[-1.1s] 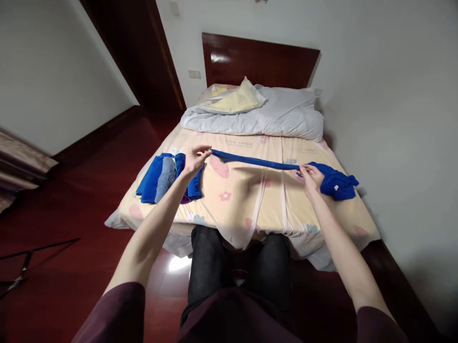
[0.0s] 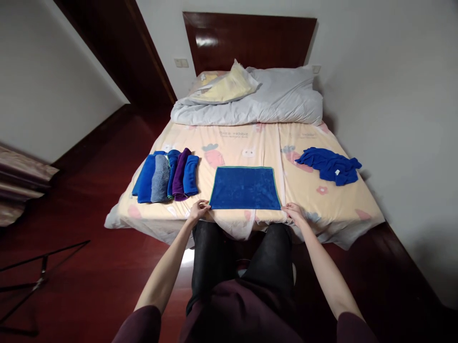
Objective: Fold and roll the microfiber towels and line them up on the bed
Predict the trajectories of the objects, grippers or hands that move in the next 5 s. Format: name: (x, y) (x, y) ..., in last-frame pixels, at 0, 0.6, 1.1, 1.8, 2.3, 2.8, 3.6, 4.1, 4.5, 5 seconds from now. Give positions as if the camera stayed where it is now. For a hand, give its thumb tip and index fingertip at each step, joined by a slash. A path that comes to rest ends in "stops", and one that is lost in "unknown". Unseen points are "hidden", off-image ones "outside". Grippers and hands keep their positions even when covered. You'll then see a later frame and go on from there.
left hand: (213, 205)/(208, 202) (211, 215)/(206, 212) (216, 187)/(212, 189) (220, 169)/(219, 170) (217, 166)/(217, 166) (219, 174)/(218, 172) (238, 176)/(235, 168) (235, 197)/(234, 187) (218, 211)/(215, 200) (214, 209)/(221, 203)

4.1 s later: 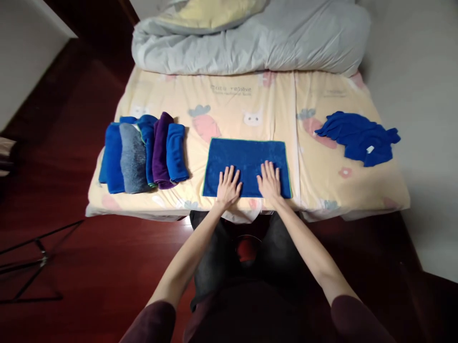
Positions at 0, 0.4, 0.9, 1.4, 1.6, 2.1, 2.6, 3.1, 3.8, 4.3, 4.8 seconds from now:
left hand: (238, 183)/(235, 169) (217, 200)/(212, 186) (211, 199)/(220, 190) (206, 195)/(213, 191) (206, 191)/(209, 187) (203, 187)/(204, 188) (201, 187)/(204, 189) (202, 189)/(204, 191) (204, 189)/(204, 190) (204, 188)/(204, 189) (206, 189)/(207, 185)
right hand: (260, 177)/(263, 164) (273, 194)/(276, 181) (282, 198)/(274, 191) (288, 195)/(281, 191) (286, 190)/(284, 188) (289, 186)/(288, 187) (291, 184)/(289, 184) stops

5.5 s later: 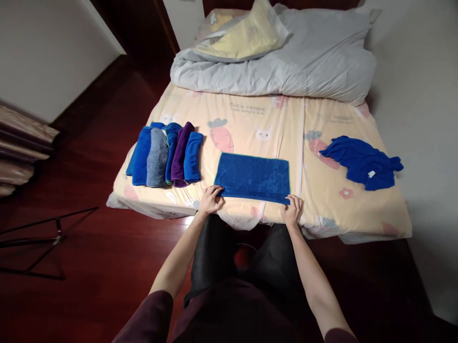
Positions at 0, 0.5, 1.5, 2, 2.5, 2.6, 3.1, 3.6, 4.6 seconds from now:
left hand: (222, 198)/(225, 189) (215, 193)/(220, 186) (212, 188)/(214, 187) (211, 187)/(212, 187) (211, 187)/(213, 188) (211, 187)/(213, 188) (213, 186)/(214, 188) (215, 186)/(217, 185) (220, 194)/(229, 190)
right hand: (288, 206)/(285, 198) (290, 202)/(286, 195) (290, 203)/(286, 196) (290, 199)/(289, 198) (291, 197)/(290, 198) (290, 197)/(289, 198) (290, 196)/(288, 198) (289, 195)/(289, 195) (281, 202)/(273, 194)

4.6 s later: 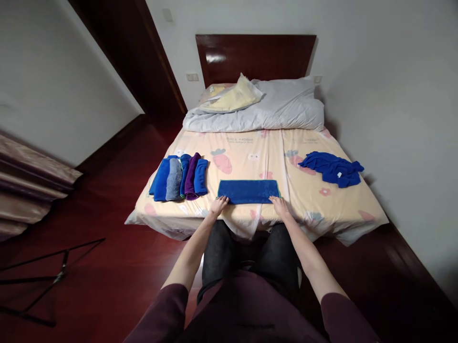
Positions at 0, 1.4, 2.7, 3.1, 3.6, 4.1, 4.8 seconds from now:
left hand: (223, 204)/(230, 200) (218, 201)/(219, 201) (217, 200)/(216, 203) (218, 199)/(217, 202) (219, 199)/(217, 202) (219, 201)/(218, 198) (222, 205)/(227, 199)
right hand: (274, 204)/(267, 199) (278, 202)/(278, 201) (278, 199)/(281, 205) (279, 198)/(279, 203) (279, 198)/(280, 202) (280, 199)/(281, 198) (277, 206)/(270, 200)

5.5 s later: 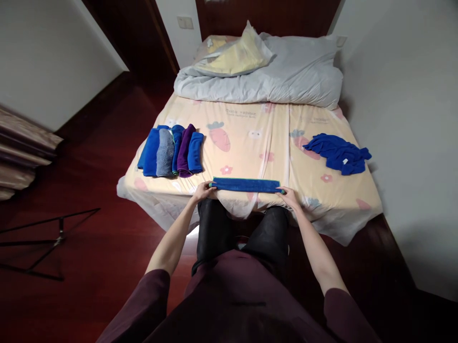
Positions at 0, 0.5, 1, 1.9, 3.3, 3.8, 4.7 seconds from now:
blue towel with green trim: (246, 186) (246, 185) (245, 186) (245, 186) (246, 185) (246, 185) (260, 165)
left hand: (217, 188)/(217, 185) (215, 182)/(214, 184) (213, 181)/(213, 185) (213, 179)/(212, 184) (232, 196)/(231, 194) (226, 172)/(225, 176) (253, 168)/(245, 157)
right hand: (276, 192)/(276, 189) (278, 188)/(280, 192) (278, 186)/(281, 191) (277, 185)/(283, 192) (264, 199)/(262, 187) (265, 200)/(263, 188) (245, 157)/(251, 155)

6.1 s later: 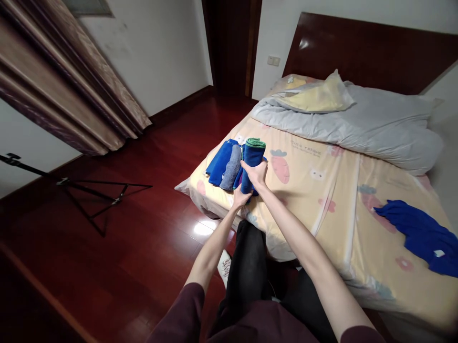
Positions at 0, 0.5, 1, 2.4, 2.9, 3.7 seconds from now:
blue towel with green trim: (251, 166) (247, 175) stops
blue towel with white tag: (429, 240) (429, 240) (429, 240) (400, 265) (397, 296) (349, 303)
left hand: (253, 191)/(248, 184) (249, 195)/(235, 182) (298, 235)/(297, 234) (299, 229)/(295, 230) (307, 233)/(304, 235) (281, 288)/(297, 288)
right hand: (242, 161)/(251, 157) (238, 170)/(262, 151) (286, 209)/(295, 194) (382, 292)/(381, 297) (359, 320)/(354, 317) (305, 310)/(306, 303)

